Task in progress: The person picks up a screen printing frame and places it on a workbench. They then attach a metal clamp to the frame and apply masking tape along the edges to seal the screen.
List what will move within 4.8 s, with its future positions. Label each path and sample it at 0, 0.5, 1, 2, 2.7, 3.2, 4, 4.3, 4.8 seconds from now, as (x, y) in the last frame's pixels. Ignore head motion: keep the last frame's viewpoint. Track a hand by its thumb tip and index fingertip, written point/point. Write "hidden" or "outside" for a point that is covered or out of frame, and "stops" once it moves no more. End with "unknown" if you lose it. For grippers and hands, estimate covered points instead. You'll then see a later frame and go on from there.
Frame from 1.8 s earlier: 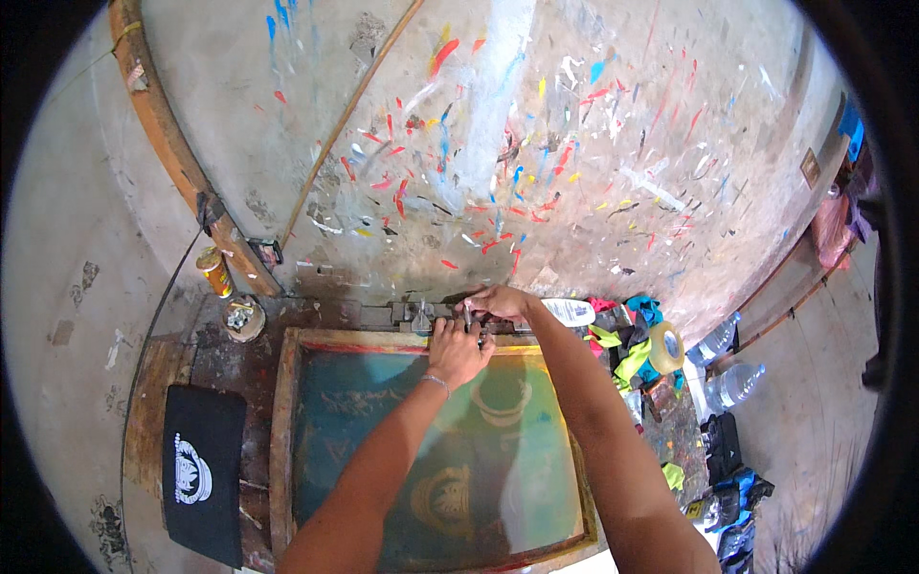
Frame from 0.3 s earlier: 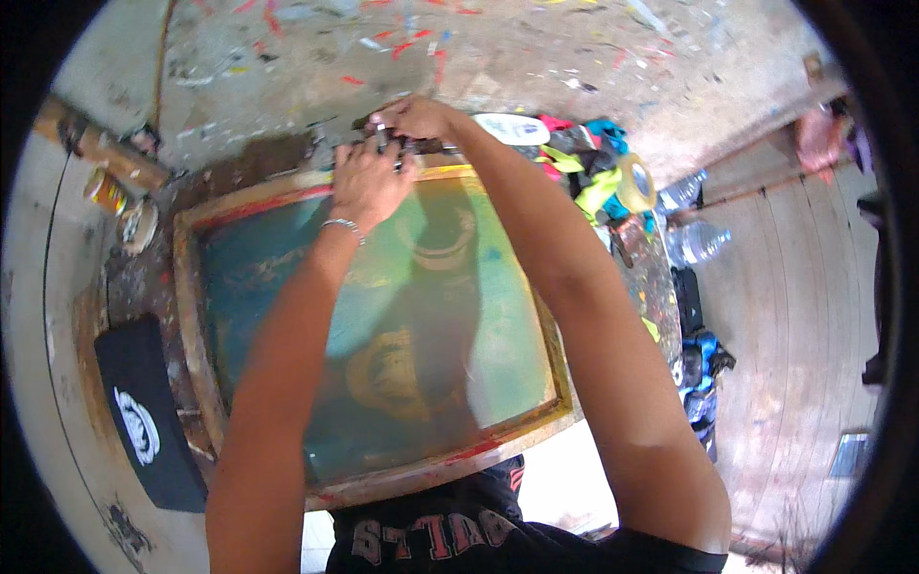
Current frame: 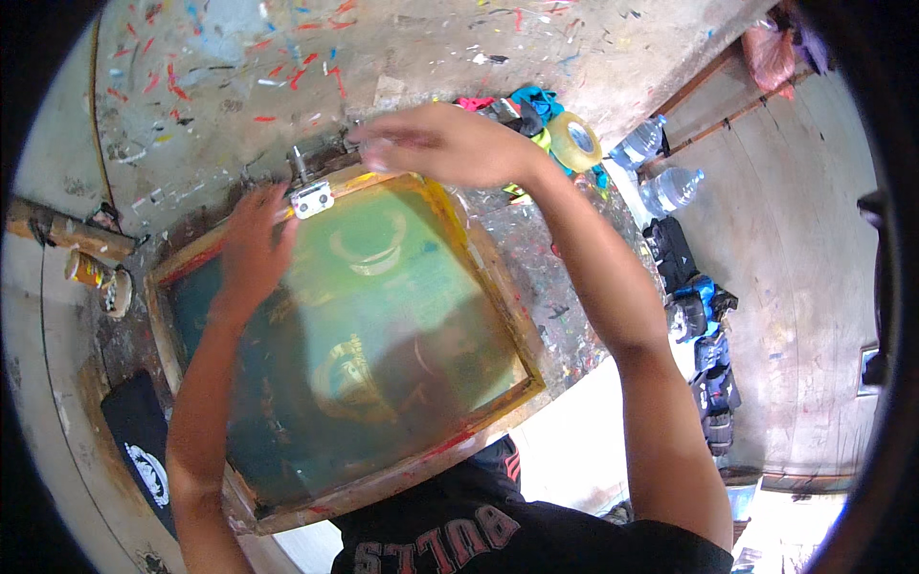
wooden screen printing frame: (345, 344) (347, 340) (329, 349) (310, 347) (317, 355) (322, 355) (326, 354) (315, 352) (306, 351)
metal hinge clamp: (307, 189) (307, 189) (307, 189) (331, 183) (312, 188) (308, 197) (310, 194) (319, 196) (320, 192)
left hand: (290, 220)/(280, 182) (210, 422)/(172, 393) (211, 417)/(174, 387) (218, 425)/(181, 394) (203, 431)/(168, 398) (199, 431)/(167, 398) (199, 433)/(168, 402) (204, 433)/(168, 400) (208, 430)/(171, 398)
right hand: (382, 163)/(367, 145) (509, 332)/(519, 292) (334, 176)/(350, 172) (300, 146)/(318, 156) (286, 165)/(301, 160) (283, 169)/(288, 160) (280, 163)/(292, 156) (280, 170)/(289, 158) (290, 161)/(298, 152)

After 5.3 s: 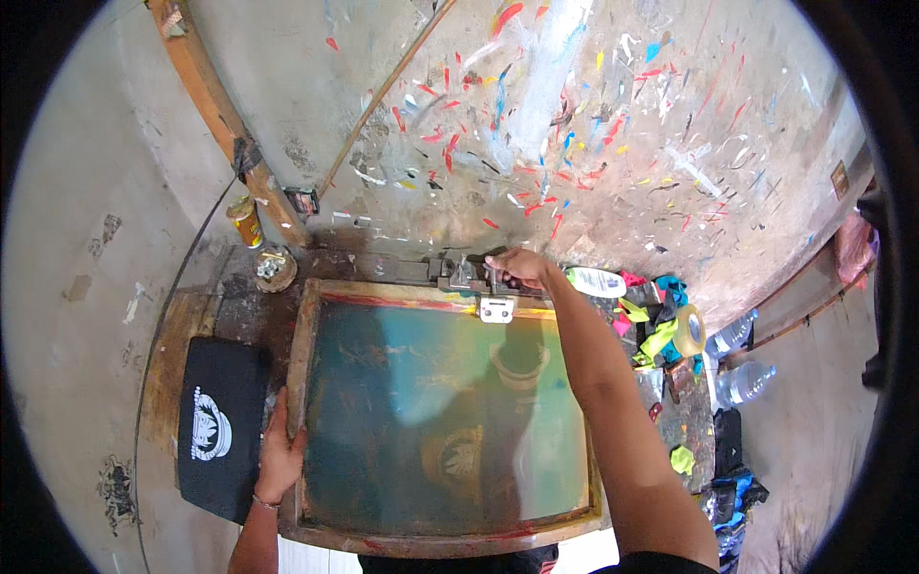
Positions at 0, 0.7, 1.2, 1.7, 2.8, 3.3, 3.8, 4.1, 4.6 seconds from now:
right hand: (482, 259)/(490, 274) (493, 260)/(491, 265) (489, 276)/(498, 267) (491, 263)/(498, 264) (484, 262)/(486, 254) (487, 262)/(492, 261) (491, 261)/(505, 271) (486, 260)/(493, 255) (495, 268)/(509, 264)

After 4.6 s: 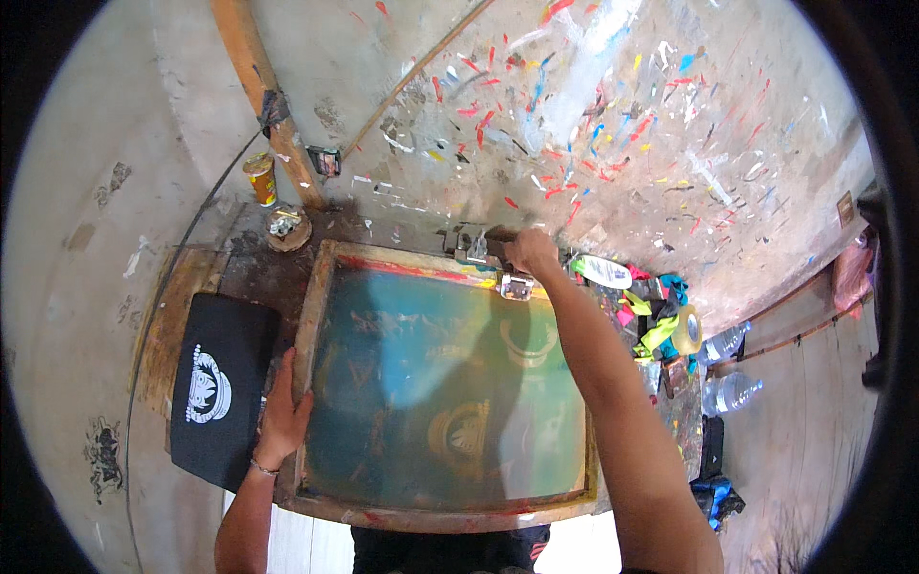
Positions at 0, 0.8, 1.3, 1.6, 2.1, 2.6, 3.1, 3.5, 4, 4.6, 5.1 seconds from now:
roll of clear yellowish tape: (689, 330) (689, 330) (689, 330) (689, 330) (689, 330) (689, 330) (689, 330) (691, 331) (682, 317) (717, 411) (708, 435)
teal cloth: (675, 290) (675, 290) (675, 290) (675, 290) (675, 290) (675, 290) (675, 290) (675, 290) (675, 290) (696, 349) (704, 362)
left hand: (305, 395)/(288, 350) (305, 396)/(287, 350) (301, 399)/(284, 353) (301, 396)/(284, 351) (310, 396)/(290, 352) (307, 393)/(289, 348) (433, 427)/(441, 380) (480, 467)/(493, 425) (474, 461)/(487, 429) (478, 458)/(479, 452) (618, 449)/(620, 414)
right hand: (507, 248)/(521, 246) (509, 239)/(514, 254) (500, 244)/(511, 258) (492, 239)/(499, 240) (503, 240)/(530, 253) (497, 243)/(502, 233) (599, 358)/(603, 351) (662, 343)/(671, 341) (672, 321)/(682, 312) (739, 394)/(726, 391) (721, 418)/(708, 422)

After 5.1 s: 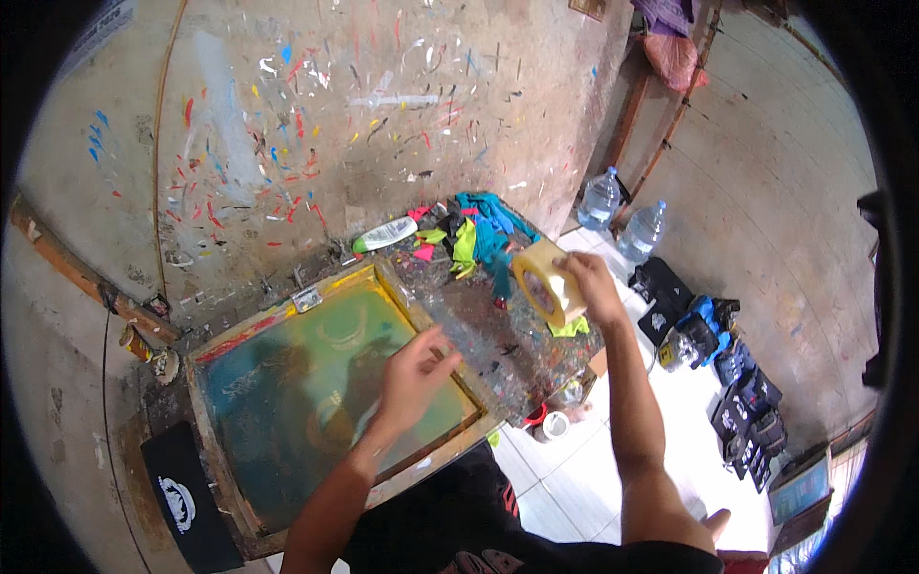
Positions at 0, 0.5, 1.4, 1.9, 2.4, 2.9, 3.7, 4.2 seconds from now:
roll of clear yellowish tape: (547, 284) (611, 344) (506, 380) (482, 397) (465, 408) (472, 482) (480, 501) (454, 481)
teal cloth: (492, 232) (488, 253) (490, 220) stops
left hand: (454, 359)/(438, 330) (475, 346)/(481, 325) (474, 357)/(476, 332) (444, 411)/(450, 385) (437, 411)/(438, 401) (439, 479)/(437, 474) (453, 499)/(448, 486) (413, 464)/(411, 462)
right hand: (556, 261)/(553, 273) (621, 337)/(615, 337) (517, 397)/(516, 376) (477, 425)/(485, 394) (461, 444)/(468, 411) (475, 506)/(476, 468) (478, 512)/(488, 492) (468, 527)/(467, 471)

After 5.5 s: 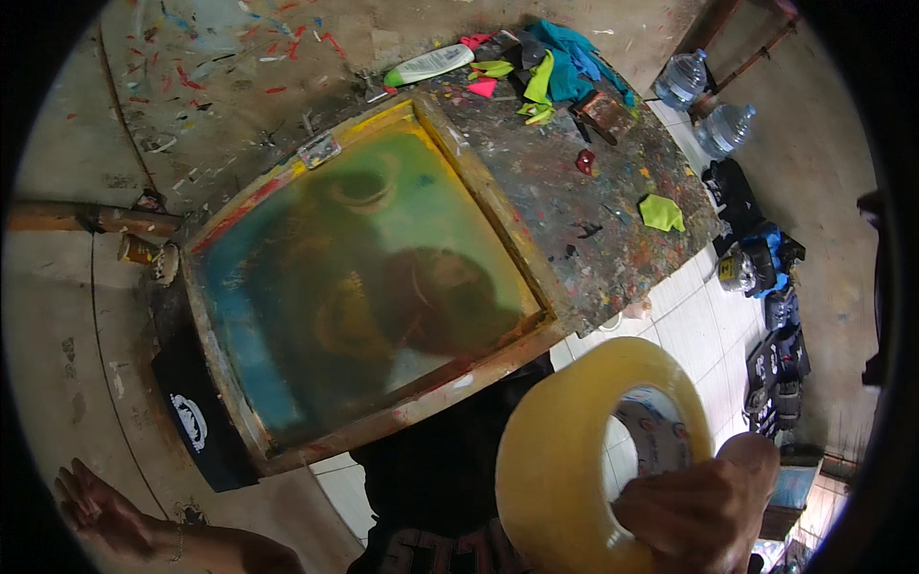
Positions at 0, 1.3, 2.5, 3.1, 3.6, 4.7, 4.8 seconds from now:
roll of clear yellowish tape: (606, 459) (618, 245) stops
strip of clear tape: hidden hidden (394, 277) (445, 272) (450, 272) (439, 268) (438, 268)
right hand: (580, 571)/(580, 552) (598, 301)/(610, 242) (475, 434)/(463, 380) (504, 431)/(493, 370) (499, 438)/(499, 370) (494, 400)/(490, 356) (494, 399)/(490, 357)

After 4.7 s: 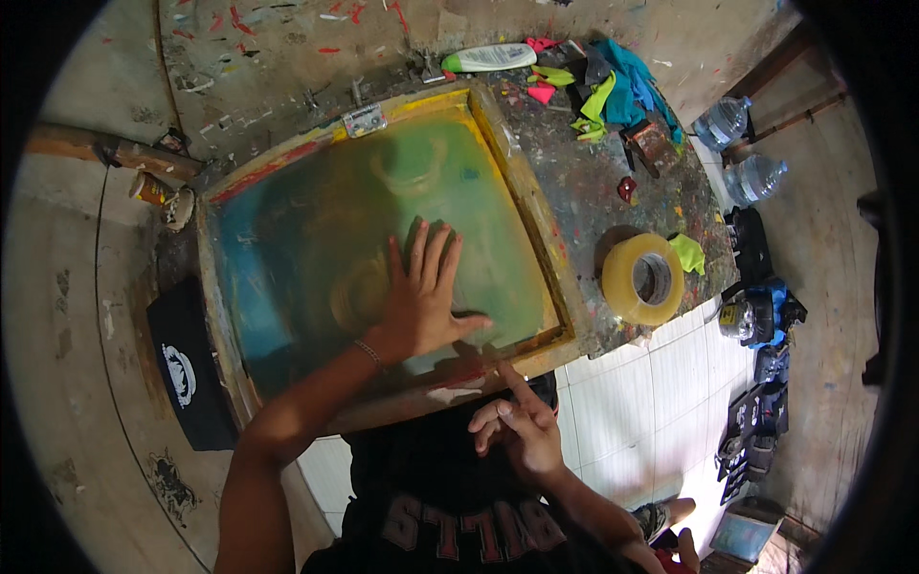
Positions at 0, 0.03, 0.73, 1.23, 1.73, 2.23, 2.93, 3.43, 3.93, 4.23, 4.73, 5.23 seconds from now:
roll of clear yellowish tape: (643, 278) (643, 278) (643, 278) (643, 278) (645, 278) (649, 288) (561, 464) (673, 474) (662, 382) (679, 282) (661, 277) (661, 277)
left hand: (485, 312)/(451, 227) (484, 298)/(445, 215) (501, 342)/(487, 261) (495, 334)/(482, 257) (536, 284)/(548, 221) (613, 267)/(617, 261) (192, 377)/(189, 371) unknown
right hand: (502, 405)/(501, 361) (501, 404)/(500, 361) (479, 435)/(463, 397) (541, 391)/(524, 369) (629, 321)/(652, 293) (627, 339)/(645, 313) (544, 465)/(527, 454) (616, 563)/(665, 523) (643, 445)/(647, 435) (646, 292)/(659, 273) (624, 365)/(654, 325) (566, 525)/(570, 522)

